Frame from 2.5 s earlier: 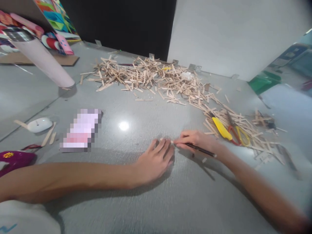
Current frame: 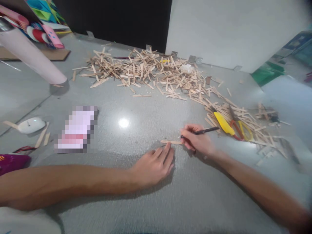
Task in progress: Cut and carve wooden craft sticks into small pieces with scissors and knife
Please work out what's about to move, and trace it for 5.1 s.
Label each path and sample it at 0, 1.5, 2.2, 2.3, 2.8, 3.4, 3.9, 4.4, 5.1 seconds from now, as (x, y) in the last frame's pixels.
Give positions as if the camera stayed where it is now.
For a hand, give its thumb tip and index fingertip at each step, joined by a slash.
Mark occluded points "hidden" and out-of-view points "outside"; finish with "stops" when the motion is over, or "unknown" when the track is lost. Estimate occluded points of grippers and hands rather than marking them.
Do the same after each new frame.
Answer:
black pen: (201, 132) (209, 121) (206, 126) (205, 126) (221, 125) (197, 137) (196, 143) stops
left hand: (173, 164)/(172, 150) (166, 112)/(164, 121) (202, 153)/(195, 160) (199, 153)/(194, 162) (158, 98)/(156, 107) (168, 161)/(177, 152) (168, 160)/(172, 152) (168, 164)/(172, 153) (167, 163)/(172, 153)
right hand: (177, 129)/(185, 140) (209, 107)/(208, 122) (209, 108)/(203, 126) (209, 108)/(204, 127) (196, 112)/(199, 124) (175, 136)/(182, 144) (174, 140)/(183, 148) stops

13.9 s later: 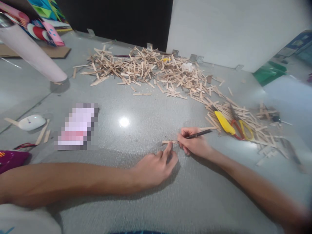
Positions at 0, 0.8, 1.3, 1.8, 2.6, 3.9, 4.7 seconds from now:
black pen: (195, 135) (193, 134) (193, 135) (194, 135) (194, 137) (193, 137) (206, 125)
right hand: (175, 136)/(183, 145) (171, 135)/(181, 144) (173, 136)/(182, 144) (175, 136)/(183, 145) (173, 136)/(181, 145) (172, 137)/(182, 146) (182, 121)/(188, 130)

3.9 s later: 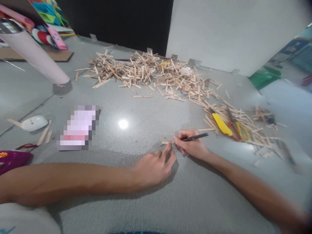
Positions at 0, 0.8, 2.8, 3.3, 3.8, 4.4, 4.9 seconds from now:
black pen: (192, 138) (204, 126) (176, 124) stops
yellow utility knife: (221, 124) (221, 124) (221, 124) (221, 124) (221, 124) (237, 113) (205, 129)
left hand: (167, 164)/(172, 153) (167, 164)/(170, 153) (171, 164)/(165, 154) (170, 163)/(172, 149) (170, 160)/(168, 150) (161, 147)/(166, 148) (172, 162)/(171, 147)
right hand: (171, 138)/(181, 147) (181, 123)/(187, 131) unknown

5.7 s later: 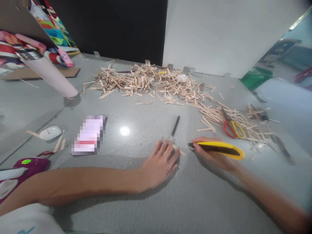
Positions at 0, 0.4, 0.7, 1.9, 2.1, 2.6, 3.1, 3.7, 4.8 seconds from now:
wooden craft stick: (178, 150) (181, 156) (180, 155) (178, 148) stops
yellow utility knife: (218, 149) (211, 153) (214, 153) (207, 152) stops
left hand: (177, 165)/(179, 151) (172, 167)/(180, 162) (172, 167)/(178, 166) (173, 168)/(184, 152) (174, 168)/(185, 151) (173, 166)/(185, 152) (170, 162)/(183, 154) stops
right hand: (193, 145)/(193, 146) (187, 141)/(184, 143) (188, 141)/(187, 142) (180, 143)/(182, 149) (180, 143)/(181, 149) (180, 143)/(183, 151) (181, 144)/(185, 153) (182, 145)/(187, 153) (181, 143)/(183, 150)

